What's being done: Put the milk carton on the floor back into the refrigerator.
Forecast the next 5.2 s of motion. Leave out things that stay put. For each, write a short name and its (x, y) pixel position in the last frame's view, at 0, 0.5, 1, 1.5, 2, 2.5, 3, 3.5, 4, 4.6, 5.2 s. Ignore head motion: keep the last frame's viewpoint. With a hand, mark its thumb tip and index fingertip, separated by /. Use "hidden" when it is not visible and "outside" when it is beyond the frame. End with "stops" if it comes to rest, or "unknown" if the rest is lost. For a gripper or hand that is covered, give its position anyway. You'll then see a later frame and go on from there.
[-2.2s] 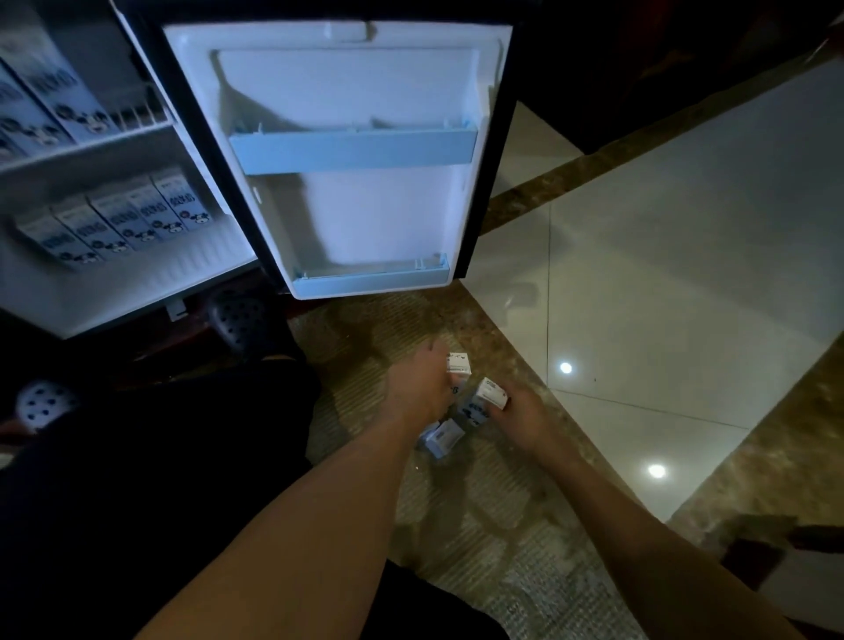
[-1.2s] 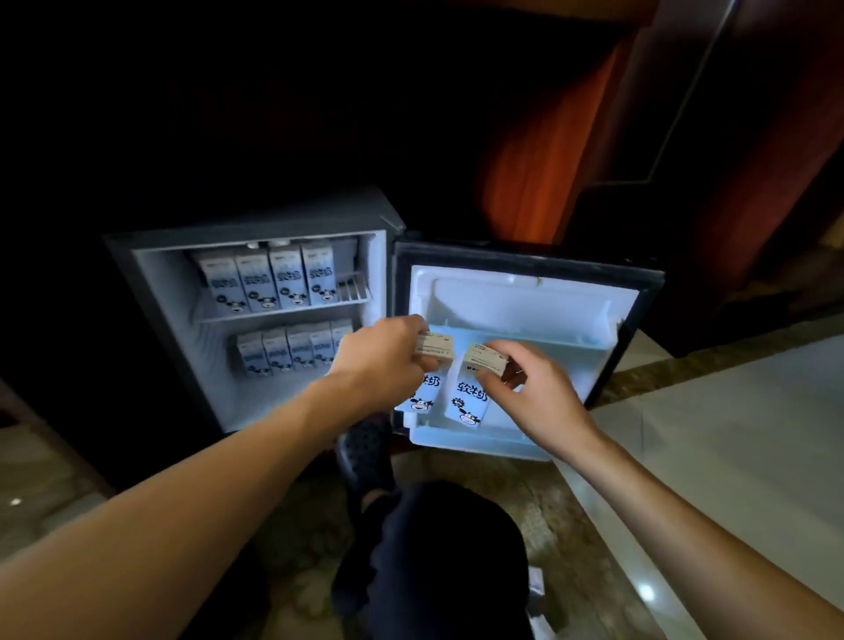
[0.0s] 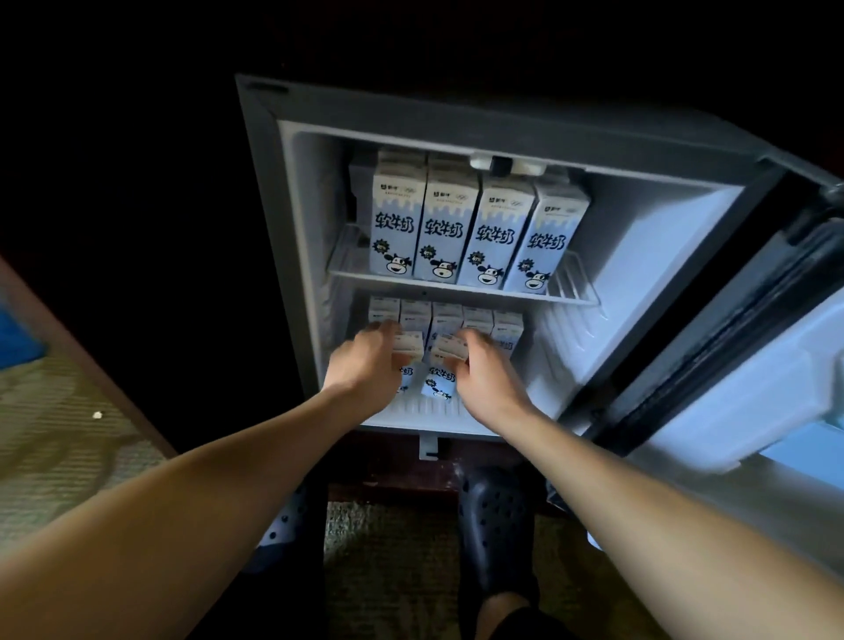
blue and white milk carton: (405, 360) (387, 346) (385, 348) (385, 341) (384, 340) (375, 346) stops
blue and white milk carton: (444, 368) (412, 348) stops
left hand: (399, 355)/(400, 329) (367, 344)/(382, 319) (382, 343)/(378, 316) (392, 338)/(379, 326) (393, 349)/(377, 323) (433, 399)/(435, 325) outside outside outside outside outside
right hand: (461, 358)/(455, 331) (430, 363)/(420, 327) (429, 355)/(423, 323) (428, 350)/(424, 325) (425, 369)/(425, 325) (480, 412)/(476, 366) outside outside outside outside outside

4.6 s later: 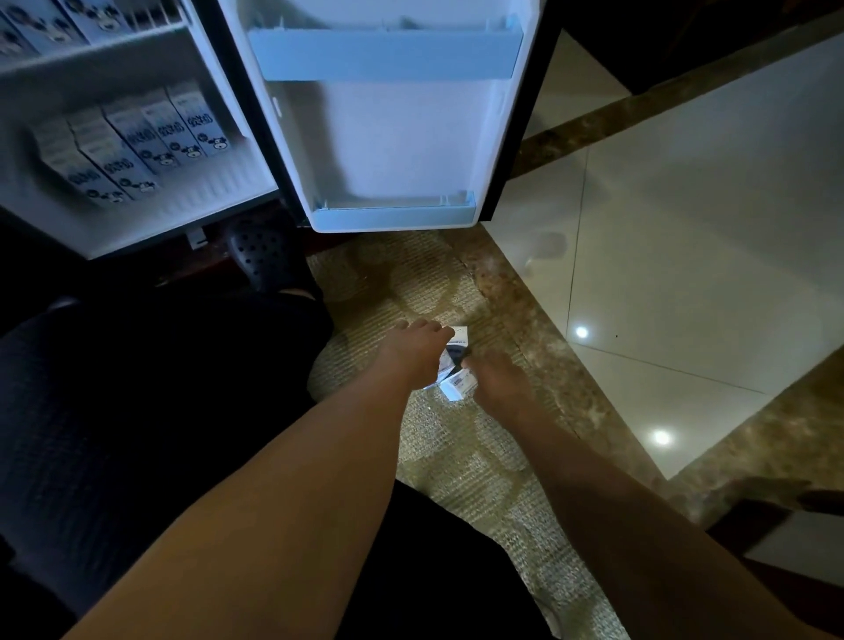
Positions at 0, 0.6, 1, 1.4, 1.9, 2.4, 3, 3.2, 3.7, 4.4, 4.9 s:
blue and white milk carton: (458, 385) (480, 361) (461, 308) (424, 305) (436, 310) (436, 283) (266, 150) (183, 171) (95, 173) (92, 173) (104, 175)
blue and white milk carton: (455, 343) (455, 343) (455, 343) (455, 343) (453, 338) (462, 304) (351, 193) (282, 179) (159, 171) (134, 144) (139, 147)
left hand: (437, 362)/(449, 328) (462, 372)/(467, 341) (458, 316)/(451, 302) (420, 315)/(412, 294) (423, 323)/(421, 300) (432, 300)/(417, 268) (270, 155)/(246, 125) (191, 160)/(162, 145) (77, 160)/(73, 144) (71, 174)/(67, 152) (78, 183)/(79, 153)
right hand: (479, 385)/(467, 364) (487, 365)/(485, 349) (465, 318)/(461, 292) (469, 332)/(465, 306) (461, 343)/(456, 328) (464, 309)/(466, 288) (358, 189)/(354, 164) (287, 170)/(285, 145) (153, 161)/(144, 137) (141, 136)/(125, 111) (164, 146)/(130, 114)

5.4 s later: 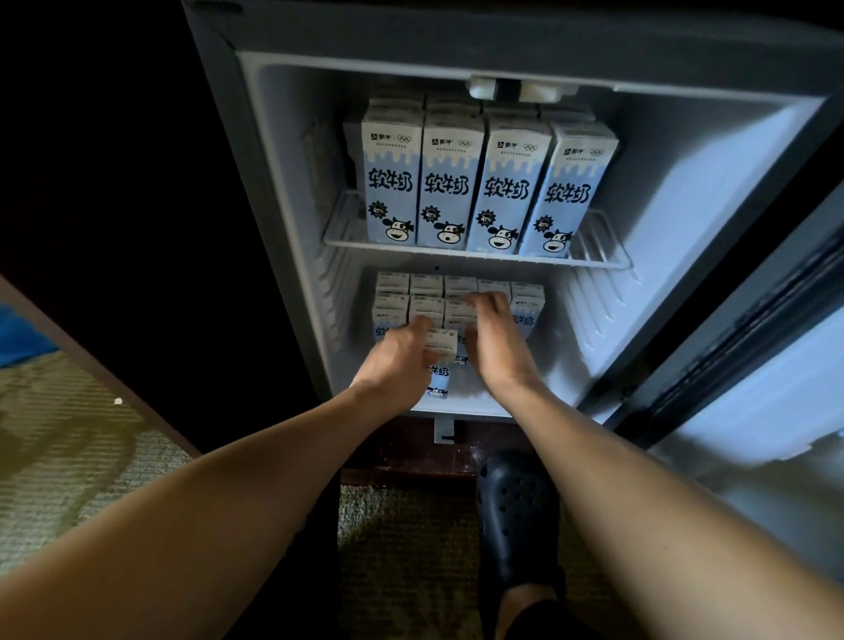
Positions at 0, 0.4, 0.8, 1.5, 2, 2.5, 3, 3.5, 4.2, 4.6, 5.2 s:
blue and white milk carton: (439, 362) (461, 362) (486, 358) (493, 334) stops
left hand: (413, 360)/(434, 327) (443, 347)/(451, 324) (466, 351)/(470, 320) (449, 387)/(450, 359) (465, 394)/(469, 352) (593, 445)/(575, 339) unknown
right hand: (489, 341)/(472, 294) (484, 349)/(476, 310) (502, 353)/(494, 322) (516, 328)/(510, 299) (515, 369)/(514, 322) (685, 431)/(657, 332) unknown

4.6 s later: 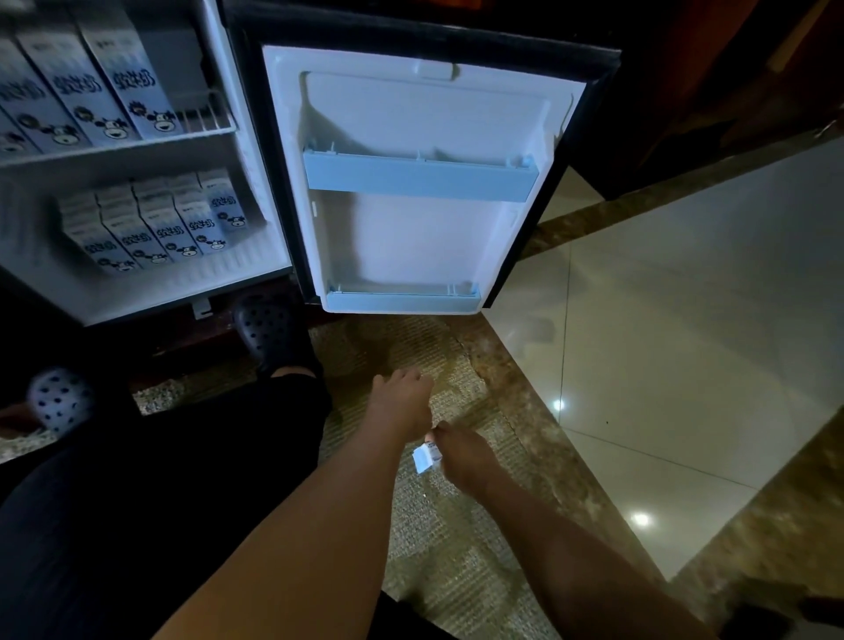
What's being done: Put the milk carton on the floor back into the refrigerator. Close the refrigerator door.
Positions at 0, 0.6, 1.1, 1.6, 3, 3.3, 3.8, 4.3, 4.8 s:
blue and white milk carton: (427, 457) (452, 393) (304, 231) (160, 217) (219, 206) (210, 200) (225, 208) stops
left hand: (421, 405)/(428, 377) (438, 379)/(438, 361) (317, 265)/(313, 219) (191, 229)/(153, 219) (186, 247)/(193, 193) (175, 246)/(177, 190) (120, 230)/(107, 149) (289, 92)/outside (409, 136)/(412, 8)
right hand: (444, 457)/(431, 437) (454, 396)/(454, 378) (328, 227)/(328, 211) (166, 188)/(154, 164) (229, 214)/(209, 179) (209, 215)/(195, 176) (183, 210)/(158, 156) (358, 50)/outside (443, 110)/outside

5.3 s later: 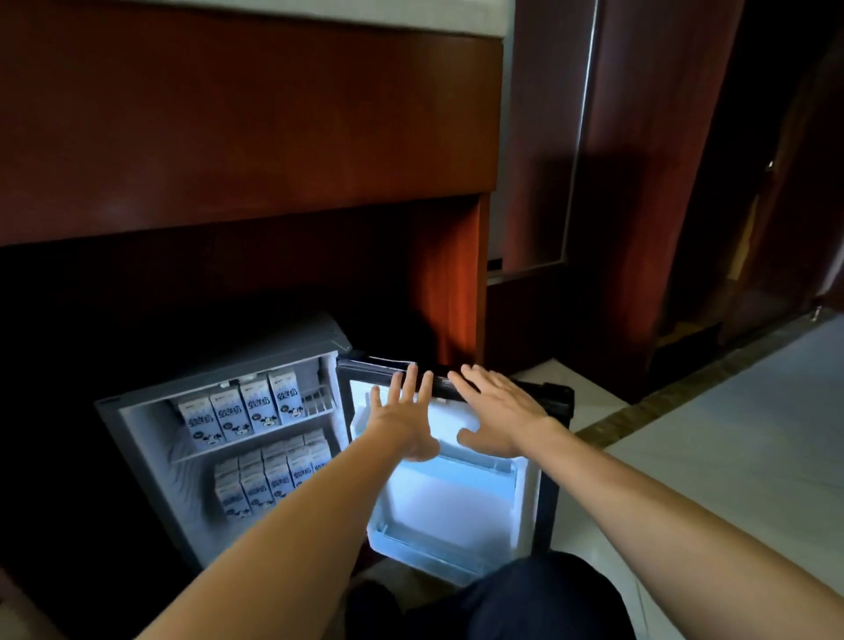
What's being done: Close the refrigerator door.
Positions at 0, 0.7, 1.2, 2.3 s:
mini refrigerator door: (451, 471) (411, 566) (314, 587) (241, 477)
left hand: (435, 439)/(426, 370) (398, 461)/(383, 418) (294, 484)/(306, 467) (174, 474)/(150, 407)
right hand: (455, 427)/(452, 364) (399, 465)/(395, 413) (302, 481)/(305, 440) (201, 450)/(189, 392)

